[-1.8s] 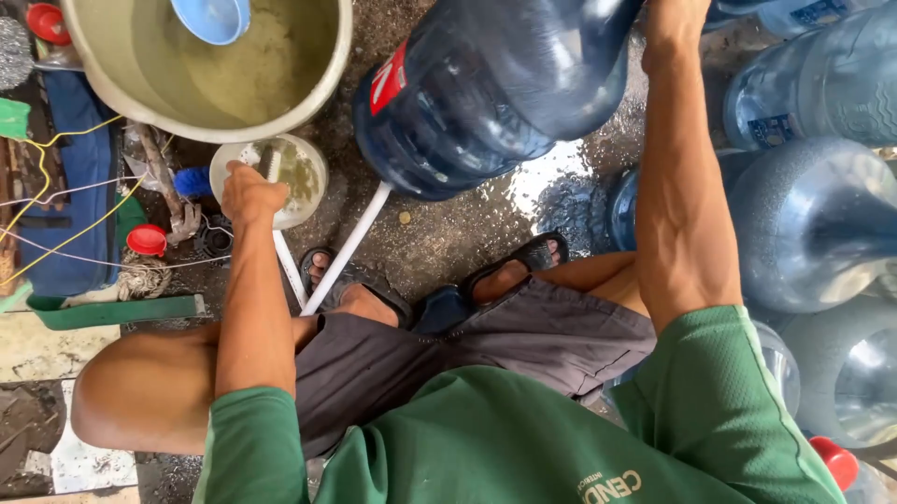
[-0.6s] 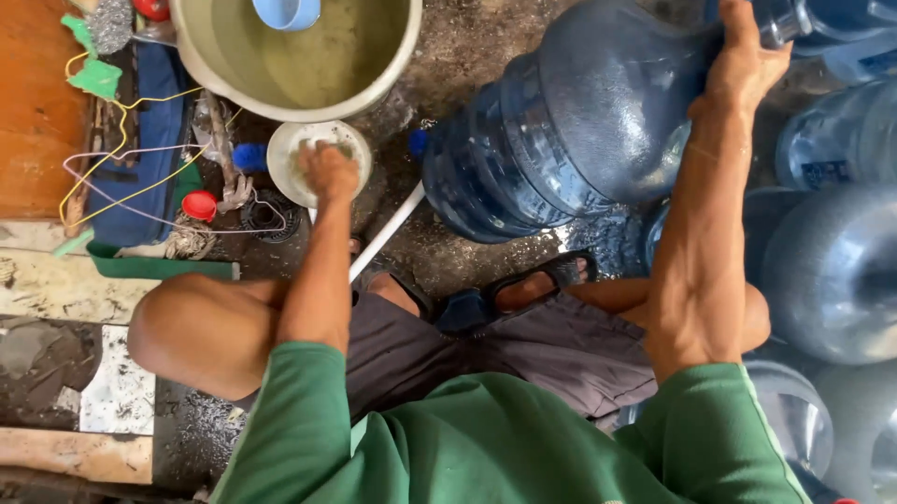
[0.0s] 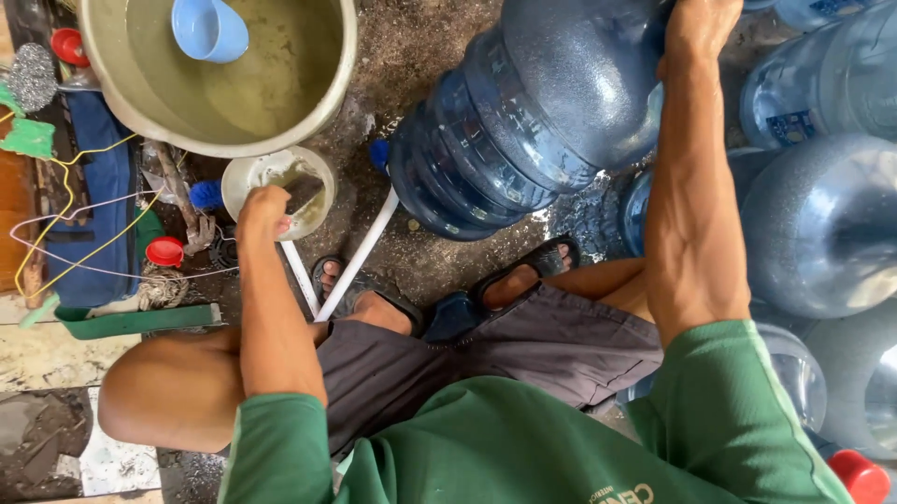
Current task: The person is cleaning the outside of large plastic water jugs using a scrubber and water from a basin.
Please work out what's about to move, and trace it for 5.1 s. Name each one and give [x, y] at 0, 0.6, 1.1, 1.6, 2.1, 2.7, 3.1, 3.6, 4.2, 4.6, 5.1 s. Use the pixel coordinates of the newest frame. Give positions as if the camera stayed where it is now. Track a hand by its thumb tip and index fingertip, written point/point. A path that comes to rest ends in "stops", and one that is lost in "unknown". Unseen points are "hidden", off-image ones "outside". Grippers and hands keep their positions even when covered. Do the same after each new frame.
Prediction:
large blue water jug with red label: [510, 147] [500, 173] [473, 168] [468, 154] [477, 138] [471, 145] [462, 151] [466, 151] [457, 137] [466, 143] [469, 141]
dark scrubbing pad: [300, 192] [279, 202] [295, 194] [253, 213] [431, 166] [452, 183] [479, 196] [395, 217] [484, 236] [417, 149] [446, 125]
left hand: [284, 204]/[282, 210] [297, 211]/[272, 217] [315, 202]/[273, 197] [286, 218]/[245, 215] [419, 185]/[417, 148] [476, 193]/[454, 162] [493, 209]/[469, 159] [431, 219]/[388, 194] [497, 237]/[471, 199] [435, 142]/[387, 134] [475, 143]/[445, 104]

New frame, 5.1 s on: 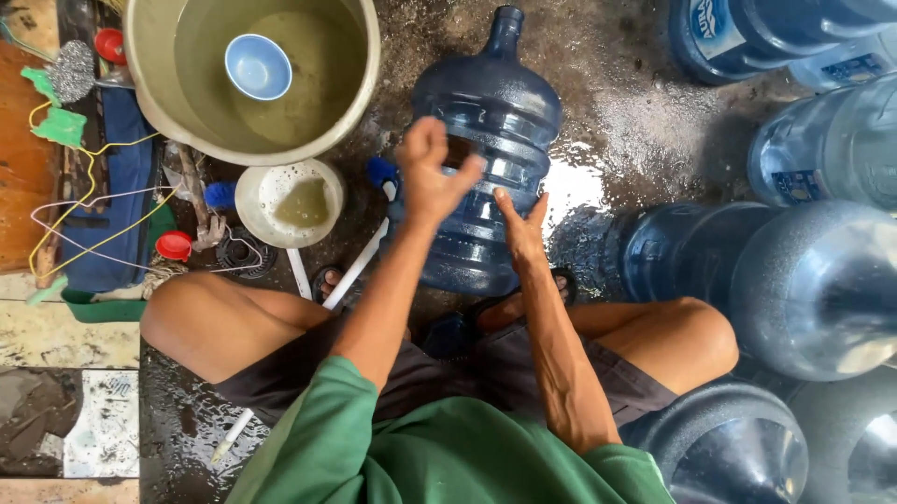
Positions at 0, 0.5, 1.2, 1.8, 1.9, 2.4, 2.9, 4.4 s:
dark scrubbing pad: [454, 151] [431, 161] [412, 134] [419, 119] [417, 119] [492, 141] [494, 145] [407, 232]
left hand: [481, 172]/[454, 131] [454, 160]/[415, 147] [442, 132]/[398, 119] [459, 128]/[437, 103] [441, 112]/[411, 104] [499, 149]/[478, 107] [516, 171]/[507, 124] [447, 243]/[412, 208]
right hand: [492, 186]/[542, 193] [492, 188]/[541, 190] [486, 184]/[542, 188] [488, 181]/[540, 188] [486, 184]/[537, 188] [483, 189]/[536, 193] [486, 204]/[537, 194] [477, 171]/[534, 127]

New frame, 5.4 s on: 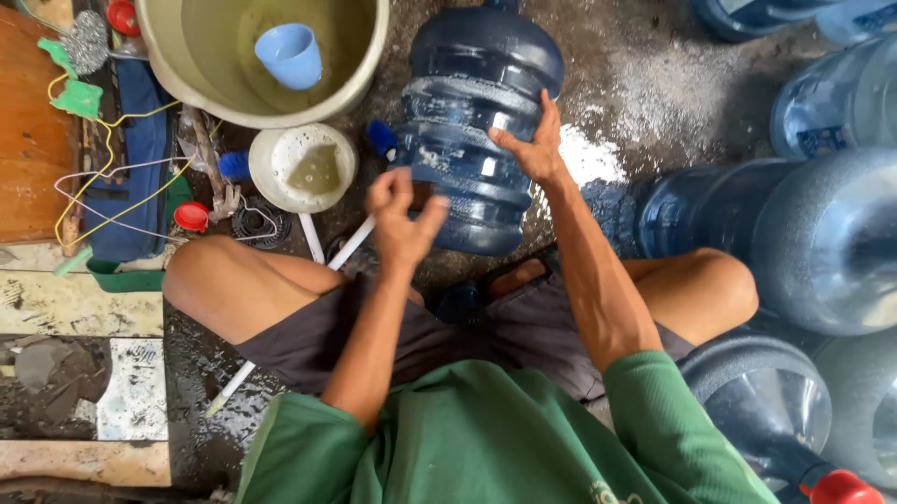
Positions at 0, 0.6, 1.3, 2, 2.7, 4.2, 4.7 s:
large blue water jug with red label: [474, 129] [500, 140] [498, 147] [494, 135] [496, 146] [495, 139] [484, 133]
dark scrubbing pad: [418, 196] [409, 158] [435, 177] [447, 154] [459, 131] [486, 191] [510, 150]
left hand: [433, 196]/[396, 178] [428, 170]/[417, 124] [451, 211]/[458, 146] [460, 248]/[471, 202] [475, 146]/[456, 85] [488, 212]/[507, 150] [519, 180]/[522, 100]
right hand: [487, 134]/[544, 92] [495, 149]/[554, 136] [487, 130]/[532, 87] [485, 120]/[531, 80] [515, 110]/[530, 85] [520, 107]/[534, 80] [566, 86]/[595, 69]

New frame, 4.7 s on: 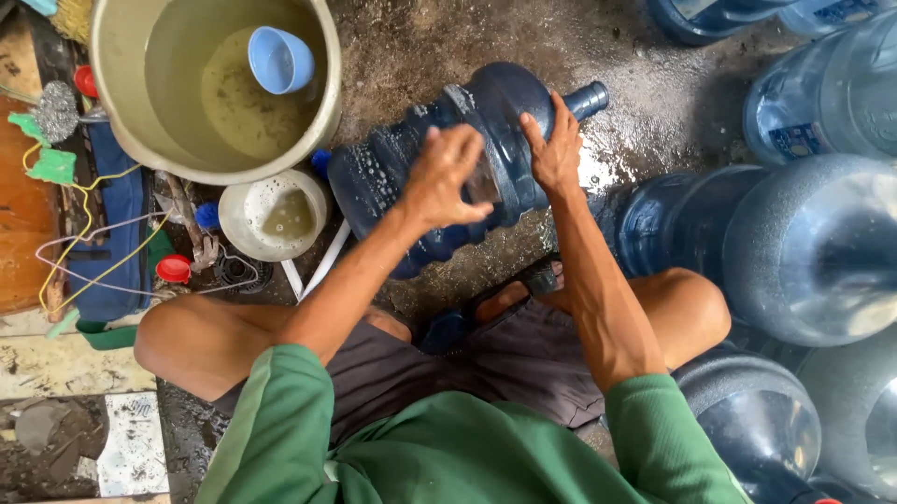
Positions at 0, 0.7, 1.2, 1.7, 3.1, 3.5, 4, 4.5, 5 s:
large blue water jug with red label: [448, 165] [451, 166] [444, 167] [449, 170] [450, 171] [460, 180] [461, 191] stops
dark scrubbing pad: [474, 182] [441, 104] [470, 82] [452, 135] [443, 211] [455, 218] [415, 136] [435, 145] [462, 183]
left hand: [486, 211]/[479, 133] [465, 136]/[433, 92] [497, 107]/[463, 65] [471, 153]/[422, 97] [449, 231]/[455, 170] [463, 246]/[470, 182] [437, 162]/[409, 121] [454, 155]/[423, 121] [473, 218]/[473, 152]
right hand: [523, 113]/[551, 92] [523, 111]/[552, 94] [533, 109]/[546, 93] [536, 109]/[548, 95] [535, 109]/[551, 95] [546, 147]/[562, 125] [474, 179]/[479, 141] [483, 180]/[485, 141] [467, 196]/[490, 154]

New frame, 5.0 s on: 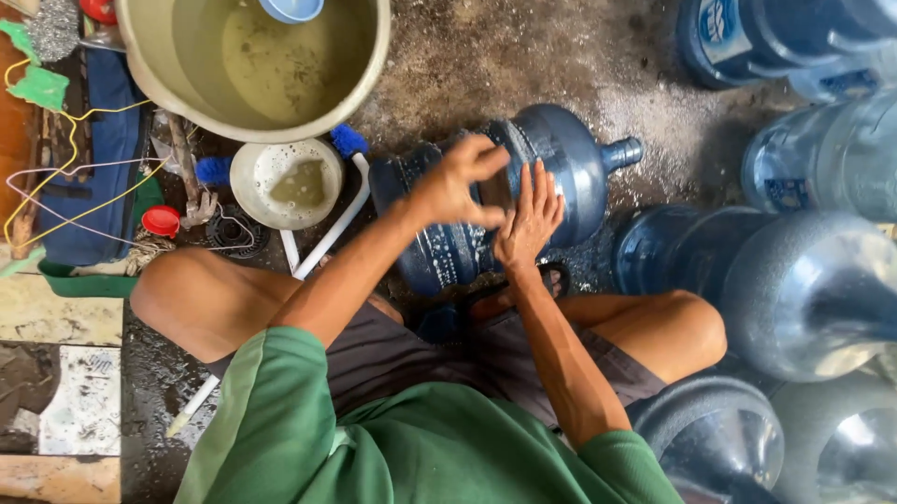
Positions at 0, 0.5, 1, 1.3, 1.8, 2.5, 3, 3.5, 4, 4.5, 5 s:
large blue water jug with red label: [493, 196] [497, 191] [490, 189] [491, 192] [492, 185] [490, 174] [471, 163] [480, 159] stops
dark scrubbing pad: [492, 188] [435, 162] [435, 224] [434, 202] [323, 163] hidden hidden hidden hidden hidden hidden
light blue plastic cup: [290, 7] [290, 7] [290, 7] [290, 7] [290, 7] [276, 13] [347, 32] [485, 57] [287, 75] [470, 40] [244, 77]
left hand: [497, 224]/[508, 160] [454, 188]/[427, 129] [452, 244]/[441, 172] [458, 222]/[437, 156] [359, 165]/[316, 131] [289, 21]/[292, 52] [345, 70]/[349, 59] [473, 78]/[454, 26] [281, 93]/[234, 103] [479, 70]/[490, 65] [264, 102]/[211, 98]
right hand: [498, 202]/[525, 164] [510, 199]/[517, 162] [511, 195]/[519, 154] [510, 185]/[518, 145] [507, 176]/[514, 137] [499, 145]/[503, 111] [446, 132]/[447, 100] [460, 126]/[466, 118] [449, 160]/[455, 116] [460, 134]/[461, 109] [466, 128]/[479, 107]

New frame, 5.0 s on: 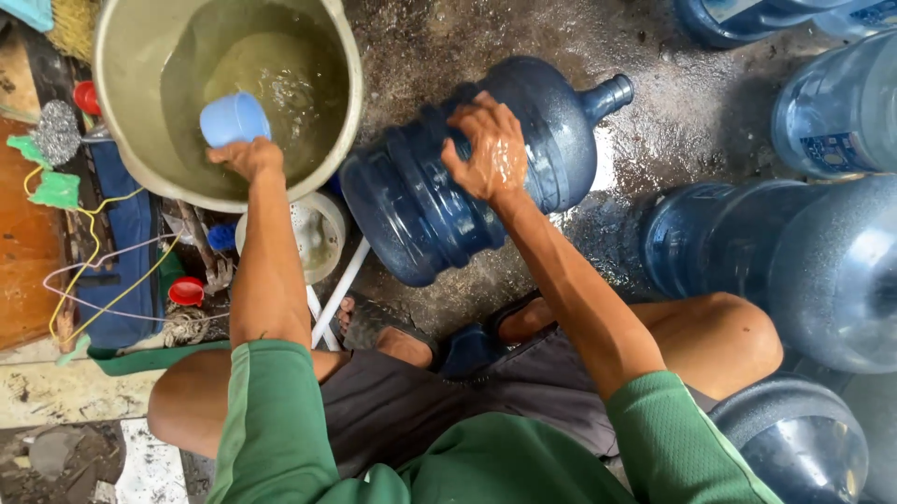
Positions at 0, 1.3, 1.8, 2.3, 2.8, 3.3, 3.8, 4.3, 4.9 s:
large blue water jug with red label: [472, 168] [472, 163] [465, 155] [495, 184] [494, 174] [490, 180] [490, 180] [490, 180] [487, 173]
light blue plastic cup: [234, 122] [251, 126] [260, 155] stops
left hand: [258, 142]/[209, 147] [269, 132]/[264, 141] [403, 219]/[367, 191] [412, 136]/[390, 157] [305, 194]/[321, 189] [296, 210]/[300, 216] [316, 238]/[299, 218] [332, 240]/[318, 235] [334, 211]/[322, 186]
right hand: [448, 138]/[460, 112] [395, 177]/[412, 133] [575, 108]/[620, 99] [588, 158]/[623, 184] [555, 155]/[602, 131] [499, 171]/[504, 143] [500, 175]/[508, 147] [500, 179]/[508, 150] [494, 224]/[539, 135]

